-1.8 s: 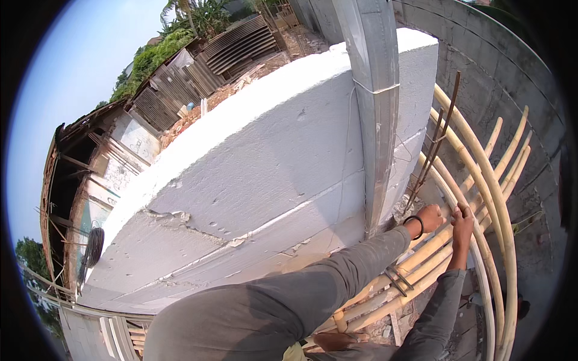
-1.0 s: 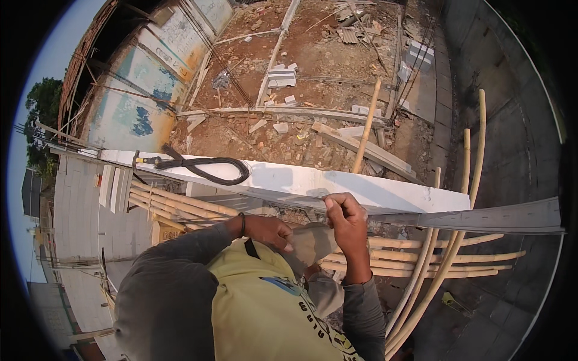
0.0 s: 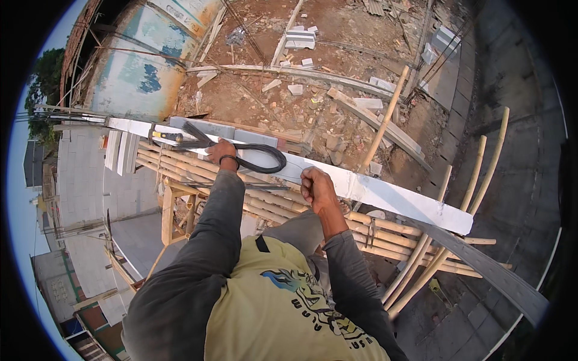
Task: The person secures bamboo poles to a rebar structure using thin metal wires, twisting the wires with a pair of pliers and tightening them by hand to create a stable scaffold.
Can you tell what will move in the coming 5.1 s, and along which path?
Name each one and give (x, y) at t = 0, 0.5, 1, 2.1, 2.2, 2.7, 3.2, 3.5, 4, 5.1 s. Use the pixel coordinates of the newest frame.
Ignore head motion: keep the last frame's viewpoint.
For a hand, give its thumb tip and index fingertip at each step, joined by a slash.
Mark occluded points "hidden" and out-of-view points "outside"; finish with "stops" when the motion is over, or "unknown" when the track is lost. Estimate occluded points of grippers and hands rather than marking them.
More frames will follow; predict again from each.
thin metal tie wire: (301, 171) (401, 311) (370, 325) (382, 282) (387, 280) (412, 285) (420, 271) (421, 264) (415, 259) (403, 264)
left hand: (219, 137)/(204, 153) (219, 133)/(206, 147) (417, 349)/outside (422, 283)/(417, 284) (424, 284)/(419, 286) (410, 285)/(403, 287) (425, 270)/(425, 271) (424, 266)/(424, 267) (455, 236)/(447, 238) (465, 227)/(459, 225)
right hand: (306, 171)/(305, 178) (406, 313)/(398, 323) (376, 325)/(368, 327) (350, 286)/(347, 283) (352, 290)/(352, 287) (421, 289)/(421, 282) (421, 270)/(418, 264) (420, 263)/(416, 260) (395, 270)/(396, 267) (385, 275)/(388, 274)

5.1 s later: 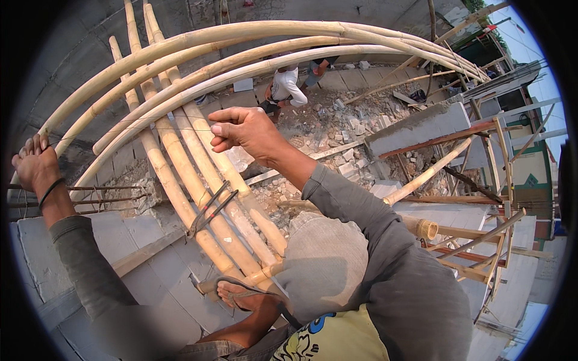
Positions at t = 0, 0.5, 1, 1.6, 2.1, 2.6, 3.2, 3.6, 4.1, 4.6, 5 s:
thin metal tie wire: (163, 126) (133, 154) (128, 88) (136, 202) (111, 105) (130, 103) (157, 118) (152, 154) (135, 156) (137, 142) (129, 159)
right hand: (219, 126)/(215, 120) (196, 172)/(198, 165) (193, 94)/(193, 101) (187, 177)/(189, 185) (178, 147)/(186, 149) (174, 53)/(181, 54) (187, 143)/(195, 151) (159, 158)/(168, 171) (148, 174)/(160, 171) (129, 123)/(134, 122) (138, 164)/(153, 165)

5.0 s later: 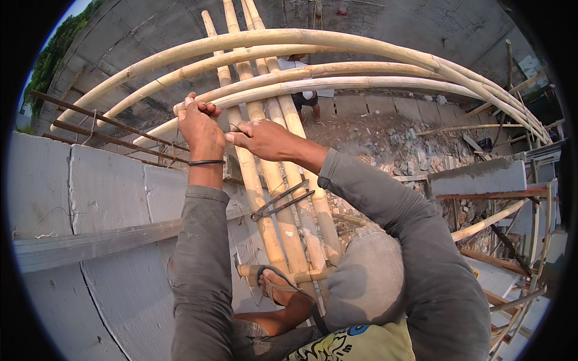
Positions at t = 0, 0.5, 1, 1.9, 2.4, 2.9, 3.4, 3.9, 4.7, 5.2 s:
thin metal tie wire: (224, 129) (252, 92) (176, 91) (170, 82) (167, 79) (113, 91) (116, 105) (104, 109) hidden hidden
left hand: (187, 101)/(198, 94) (215, 96)/(228, 91) (157, 85)/(162, 77) (169, 91)/(176, 94) (164, 94)/(173, 94) (126, 126)/(133, 120) (115, 136)/(129, 121) (109, 125)/(115, 120) (107, 100)/(109, 87) (106, 97)/(108, 88)
right hand: (236, 136)/(247, 142) (280, 58)/(269, 68) (187, 86)/(180, 81) (171, 72)/(168, 75) (175, 66)/(175, 63) (124, 66)/(124, 65) (121, 96)/(123, 99) (107, 99)/(108, 100) (111, 106)/(111, 105) (109, 106)/(109, 105)

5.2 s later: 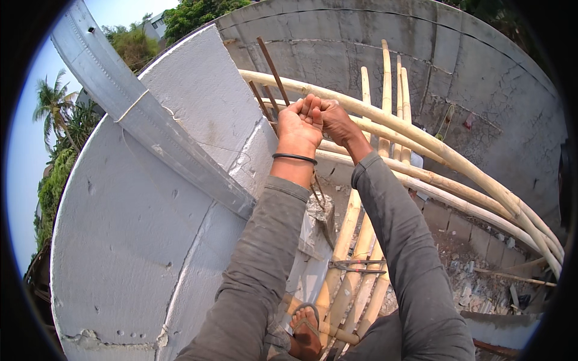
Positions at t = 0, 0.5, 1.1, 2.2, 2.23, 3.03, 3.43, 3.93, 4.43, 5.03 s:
thin metal tie wire: hidden (293, 104) (293, 102) (289, 108) (288, 107) (288, 107) (287, 111) (294, 111) (296, 109) (306, 106)
left hand: (299, 101)/(305, 96) (290, 101)/(292, 105) (298, 110)/(291, 108) (287, 112)/(279, 100) (286, 112)/(276, 98) (281, 102)/(273, 103) (298, 126)/(290, 133) (306, 117)/(307, 123) (305, 118)/(304, 112) (295, 106)/(304, 103)
right hand: (303, 112)/(299, 110) (300, 107)/(294, 106) (294, 104)/(293, 102) (290, 100)/(284, 96) (290, 101)/(284, 96) (289, 101)/(285, 101) (287, 101)/(291, 103) (300, 106)/(302, 109) (300, 104)/(303, 105) (312, 105)/(313, 106)

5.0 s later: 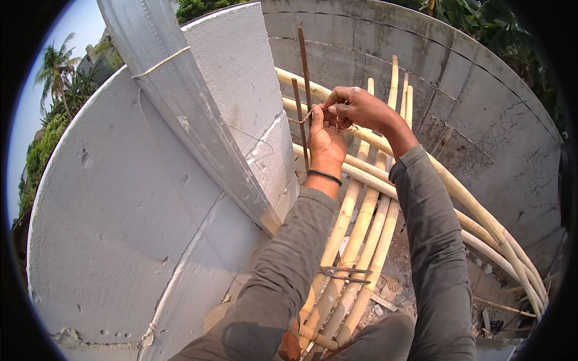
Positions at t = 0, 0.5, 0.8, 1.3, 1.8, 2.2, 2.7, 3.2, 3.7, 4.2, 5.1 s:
thin metal tie wire: (322, 108) (317, 110) (314, 110) (312, 112) (309, 114) (311, 112) (311, 113) (310, 113) (320, 110) stops
long-handled metal pliers: (346, 273) (346, 273) (346, 273) (346, 273) (346, 273) (346, 273) (346, 273) (345, 271) (397, 209) (354, 105) (338, 110)
left hand: (312, 106)/(320, 104) (322, 106)/(322, 107) (327, 105)/(329, 104) (335, 113)/(337, 115) (350, 97)/(334, 97) (428, 153)/(410, 130) (390, 122)/(379, 119) (327, 119)/(323, 112) (324, 107)/(331, 102) (325, 110)/(329, 113) (334, 93)/(345, 99)
right hand: (330, 108)/(330, 109) (336, 113)/(338, 111) (318, 105)/(322, 104) (318, 106)/(323, 108) (334, 104)/(325, 106) (318, 103)/(317, 111) (342, 267)/(342, 248) (343, 277)/(337, 260) (397, 202)/(387, 203) (371, 110)/(360, 102) (366, 127)/(365, 99)

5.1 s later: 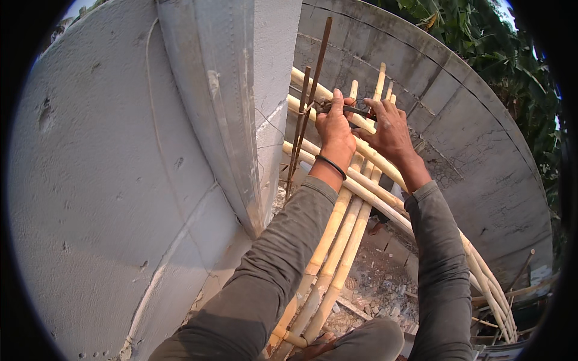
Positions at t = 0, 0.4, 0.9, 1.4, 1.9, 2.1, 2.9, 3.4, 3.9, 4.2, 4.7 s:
long-handled metal pliers: (348, 109) (356, 118) (352, 111) (341, 125) (343, 122) (351, 115) (352, 122) (351, 105) (347, 110) (348, 106) (349, 130)
left hand: (335, 90)/(345, 98) (339, 92)/(344, 99) (339, 93)/(341, 99) (334, 107)/(337, 115) (337, 102)/(341, 106) (341, 94)/(350, 104) (334, 91)/(342, 95) (341, 92)/(347, 95) (344, 99)/(345, 96) (344, 102)/(341, 91) (348, 103)/(358, 108)
right hand: (360, 129)/(364, 102) (370, 138)/(378, 142) (371, 114)/(370, 103) (334, 140)/(343, 148) (343, 147)/(348, 137) (373, 133)/(375, 113) (376, 137)/(377, 109) (378, 106)/(376, 91) (373, 116)/(373, 107) (375, 111)/(371, 91) (361, 147)/(369, 143)

